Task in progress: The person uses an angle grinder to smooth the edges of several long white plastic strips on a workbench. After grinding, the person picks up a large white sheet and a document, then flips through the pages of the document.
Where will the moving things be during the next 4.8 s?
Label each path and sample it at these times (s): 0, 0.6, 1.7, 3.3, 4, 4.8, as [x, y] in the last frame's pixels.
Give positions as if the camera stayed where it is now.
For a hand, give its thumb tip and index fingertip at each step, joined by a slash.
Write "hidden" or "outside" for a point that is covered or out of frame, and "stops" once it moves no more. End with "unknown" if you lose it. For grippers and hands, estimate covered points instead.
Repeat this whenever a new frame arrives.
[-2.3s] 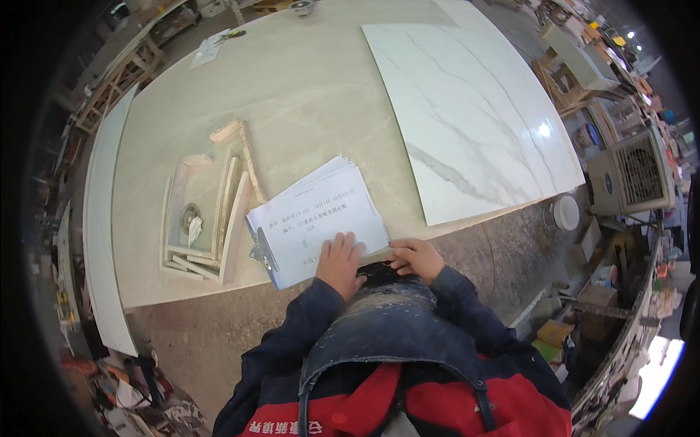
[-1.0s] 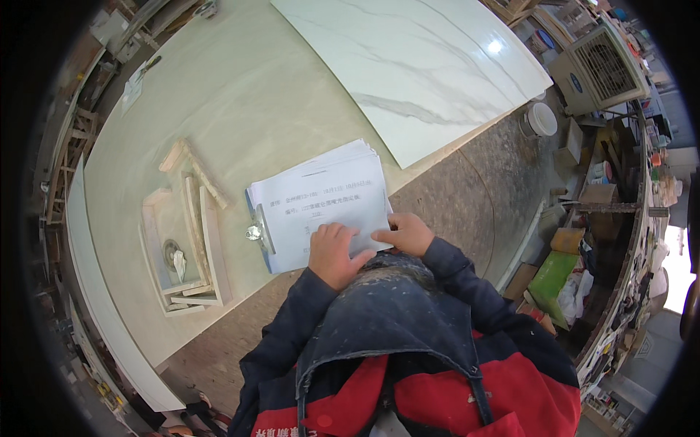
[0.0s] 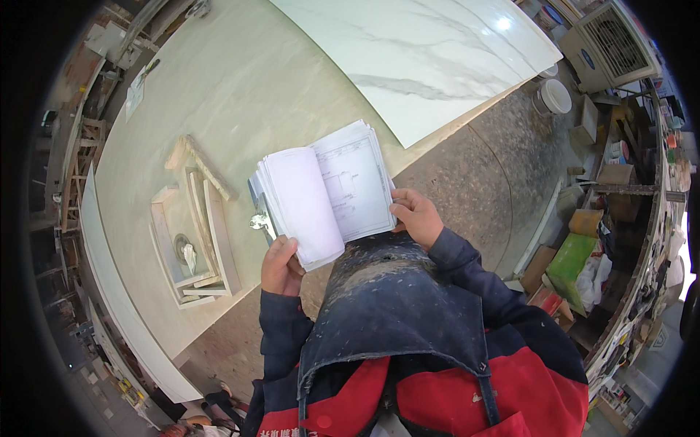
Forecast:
left hand: [290, 239]/[297, 238] [301, 231]/[314, 235] [307, 229]/[320, 237] [297, 242]/[271, 227] [384, 235]/[376, 223] [378, 231]/[376, 233]
right hand: [391, 206]/[388, 196] [396, 200]/[387, 199] [391, 200]/[387, 202] [396, 203]/[390, 206] [388, 208]/[382, 208] [381, 216]/[382, 212]

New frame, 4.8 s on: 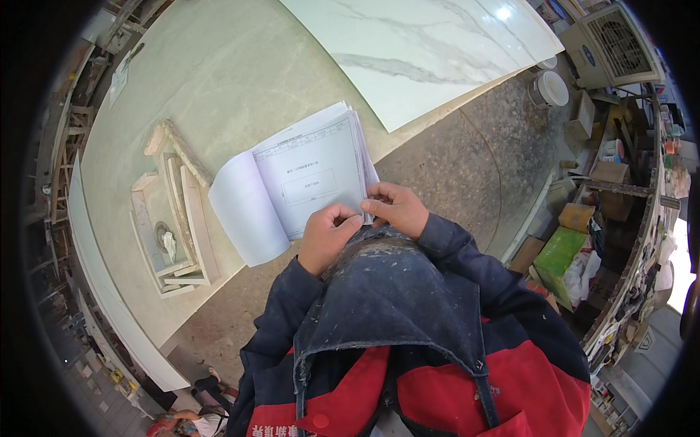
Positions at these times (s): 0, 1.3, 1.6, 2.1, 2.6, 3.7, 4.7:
left hand: [359, 219]/[356, 222] [353, 228]/[341, 205] [352, 221]/[342, 207] [364, 224]/[353, 214] [208, 254]/[200, 251] [352, 213]/[352, 215] [337, 224]/[323, 213]
right hand: [362, 204]/[364, 198] [367, 197]/[379, 207] [375, 183]/[369, 199] [363, 195]/[373, 205] [379, 188]/[369, 197] [361, 206]/[370, 205] [366, 203]/[368, 202]

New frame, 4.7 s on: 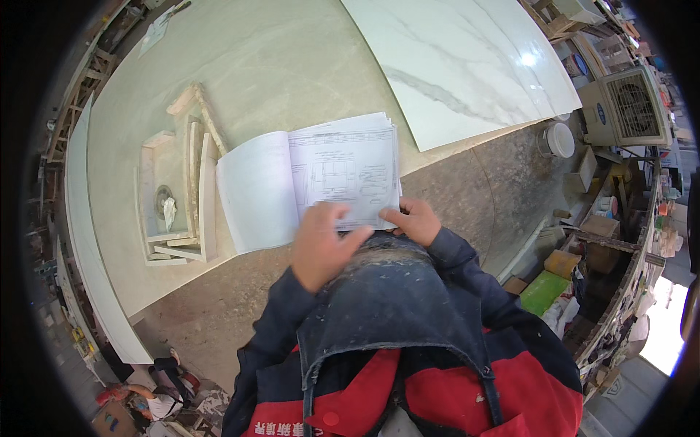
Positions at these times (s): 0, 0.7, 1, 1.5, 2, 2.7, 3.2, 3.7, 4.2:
left hand: [357, 226]/[346, 212] [204, 233]/[207, 237] [219, 229]/[204, 224] [382, 232]/[371, 215] [379, 228]/[373, 215] [354, 210]/[351, 207] [245, 224]/[244, 219] [192, 250]/[198, 246] [296, 225]/[308, 230]
right hand: [382, 212]/[382, 213] [399, 208]/[386, 209] [398, 206]/[387, 207] [385, 208]/[383, 210] [395, 197]/[382, 207] [388, 203]/[379, 211] stops

